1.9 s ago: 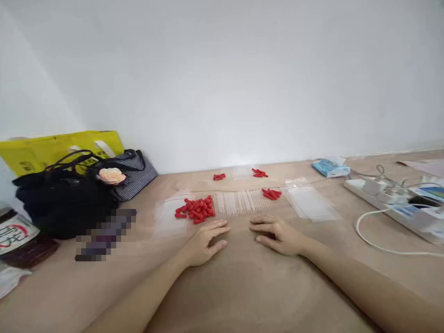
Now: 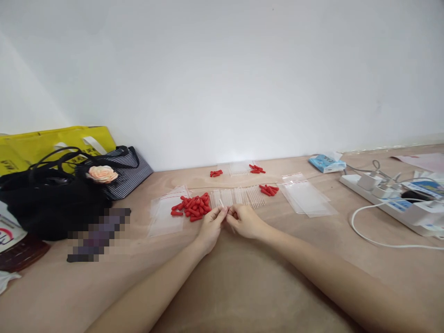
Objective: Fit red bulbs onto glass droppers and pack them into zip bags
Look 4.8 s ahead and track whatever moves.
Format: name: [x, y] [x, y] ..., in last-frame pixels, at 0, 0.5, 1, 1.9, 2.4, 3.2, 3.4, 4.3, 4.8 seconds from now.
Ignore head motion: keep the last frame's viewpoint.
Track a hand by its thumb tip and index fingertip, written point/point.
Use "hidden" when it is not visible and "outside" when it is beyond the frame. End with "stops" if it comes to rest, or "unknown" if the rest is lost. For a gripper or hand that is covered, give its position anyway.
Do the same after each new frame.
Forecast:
glass dropper tube: [223, 205] [222, 208] [227, 208] [232, 217] [234, 219] stops
red rubber bulb: hidden [274, 187] [274, 188] [244, 217] [244, 219] stops
left hand: [229, 209]/[233, 211] [220, 211]/[224, 208] [223, 214]/[227, 211] [227, 219]/[234, 215] [228, 221]/[236, 218] [228, 222]/[236, 222] [229, 222]/[236, 220] [231, 220]/[234, 221] [232, 220]/[235, 226]
right hand: [227, 217]/[229, 224] [270, 186]/[274, 185] [269, 184]/[271, 185] [241, 221]/[237, 216] [243, 221]/[238, 219] [243, 223]/[239, 222] [243, 222]/[239, 221] [243, 221]/[241, 218] [242, 224]/[241, 224]

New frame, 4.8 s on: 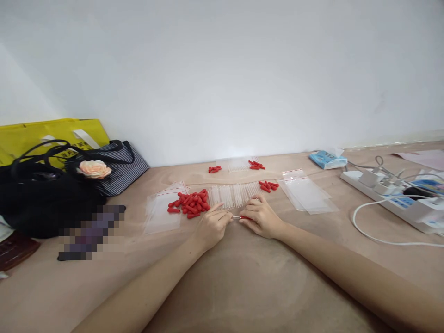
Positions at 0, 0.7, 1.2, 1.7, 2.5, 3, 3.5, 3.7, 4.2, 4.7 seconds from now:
glass dropper tube: [234, 217] [236, 216] [236, 214] [236, 213] [293, 186] hidden hidden hidden hidden hidden
red rubber bulb: [243, 217] [244, 216] [247, 214] [249, 209] [286, 180] hidden hidden hidden [283, 183] [283, 183]
red rubber bulb: hidden hidden hidden hidden hidden hidden hidden hidden [210, 194] [230, 218]
red rubber bulb: hidden hidden hidden hidden hidden hidden hidden [269, 186] [257, 203] [279, 191]
left hand: [231, 217]/[234, 222] [228, 217]/[234, 219] [230, 217]/[233, 218] [230, 217]/[233, 216] [233, 220]/[236, 218] [231, 217]/[233, 216] [202, 197]/[195, 198] [199, 196]/[194, 200] [211, 197]/[209, 201] [228, 222]/[228, 222]
right hand: [241, 221]/[240, 221] [243, 218]/[239, 217] [242, 216]/[243, 215] [243, 217]/[241, 206] [282, 181]/[284, 183] [272, 185]/[274, 186] [267, 190]/[270, 192] [268, 190]/[271, 193] [263, 205]/[263, 206] [277, 193]/[276, 195]

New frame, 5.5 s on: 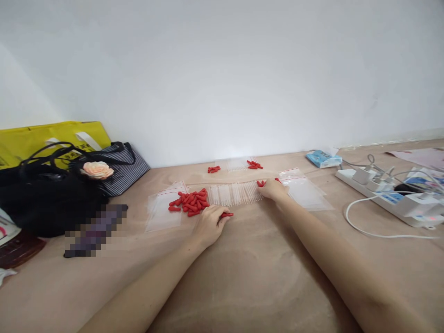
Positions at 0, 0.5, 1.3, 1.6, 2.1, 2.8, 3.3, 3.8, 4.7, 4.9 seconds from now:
red rubber bulb: [228, 215] [226, 215] [224, 212] [224, 213] [226, 218] [230, 221] [228, 222] [264, 171] [279, 179] [279, 179]
glass dropper tube: hidden [254, 179] [237, 209] [237, 211] [237, 216] [240, 220] [239, 219] [274, 181] hidden hidden
left hand: [228, 217]/[230, 216] [230, 217]/[230, 216] [226, 212]/[227, 212] [227, 212]/[229, 213] [230, 217]/[230, 218] [235, 221]/[233, 225] [232, 223]/[230, 224] [224, 215]/[225, 208] [224, 216]/[222, 219] [220, 211]/[215, 212]
right hand: [260, 188]/[264, 190] [259, 186]/[259, 187] [257, 214]/[242, 209] [248, 218]/[241, 214] [250, 221]/[240, 218] [246, 219]/[243, 222] [246, 220]/[244, 221] [275, 186]/[273, 186] [279, 187]/[280, 190] [270, 190]/[271, 193]

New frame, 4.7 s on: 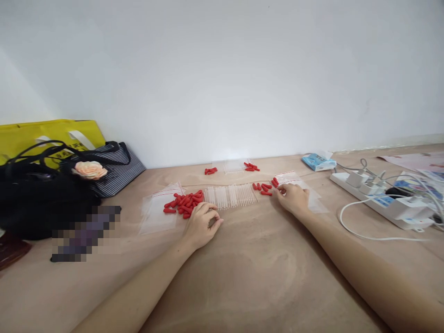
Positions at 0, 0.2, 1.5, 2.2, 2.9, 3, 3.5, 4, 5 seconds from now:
red rubber bulb: hidden hidden [225, 219] [223, 217] [223, 215] [223, 214] [223, 221] [225, 223] [276, 182]
glass dropper tube: hidden hidden hidden [239, 218] [237, 214] [236, 214] [235, 221] [235, 222] [282, 190]
left hand: [220, 219]/[218, 221] [216, 214]/[211, 214] [219, 225]/[227, 227] [224, 219]/[227, 219] [224, 217]/[228, 217] [225, 217]/[227, 217] [226, 221]/[227, 225] [229, 224]/[229, 228] [223, 219]/[225, 213]
right hand: [276, 190]/[276, 192] [267, 193]/[268, 195] [260, 193]/[263, 196] [246, 218]/[250, 216] [244, 215]/[245, 217] [243, 216]/[244, 219] [243, 221]/[242, 225] [241, 221]/[239, 224] [278, 189]/[279, 190]

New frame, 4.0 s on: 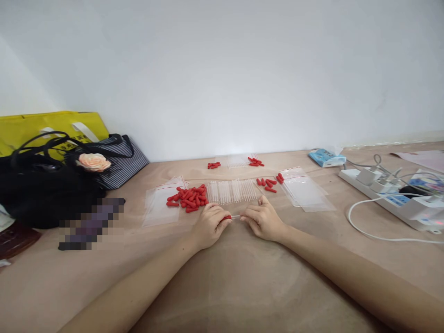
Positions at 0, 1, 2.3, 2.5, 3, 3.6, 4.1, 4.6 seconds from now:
red rubber bulb: [271, 190] [271, 190] [232, 217] [235, 215] [232, 216] [227, 205] [224, 205] [224, 211]
red rubber bulb: [227, 218] [280, 177] stops
glass dropper tube: [237, 217] [287, 186] hidden hidden hidden hidden hidden hidden
glass dropper tube: hidden hidden hidden hidden hidden [242, 205] [239, 207] [237, 213]
left hand: [231, 219]/[231, 223] [225, 214]/[228, 207] [232, 219]/[235, 218] [230, 218]/[232, 219] [235, 217]/[238, 216] [227, 210]/[231, 209] [227, 208]/[229, 208] [229, 213]/[229, 215]
right hand: [243, 217]/[241, 219] [282, 185]/[283, 186] [239, 212]/[242, 212] [258, 190]/[262, 191] [261, 188]/[265, 190] [255, 207]/[247, 202] [248, 214]/[241, 211] [247, 219]/[240, 216]

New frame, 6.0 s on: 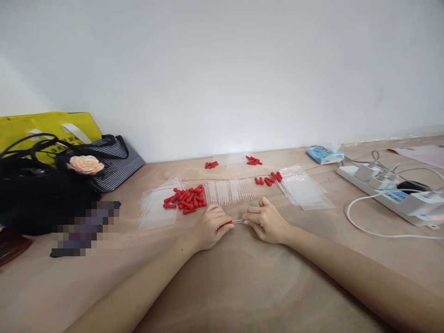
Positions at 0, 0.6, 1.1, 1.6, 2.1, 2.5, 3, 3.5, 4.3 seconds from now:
red rubber bulb: [226, 224] [267, 169] [278, 176] hidden hidden hidden hidden hidden hidden
glass dropper tube: [239, 221] [275, 180] hidden hidden hidden hidden hidden hidden hidden
red rubber bulb: hidden hidden hidden [271, 180] [257, 186] [243, 217] stops
left hand: [235, 225]/[231, 230] [227, 217]/[230, 204] [228, 218]/[231, 216] [225, 214]/[217, 221] [187, 190]/[188, 192] [209, 199]/[208, 200] [212, 190]/[206, 190] [214, 185]/[208, 190] [230, 221]/[228, 222]
right hand: [247, 220]/[246, 225] [274, 183]/[273, 187] [281, 184]/[283, 185] [275, 182]/[272, 183] [265, 189]/[260, 188] [249, 220]/[242, 216] stops

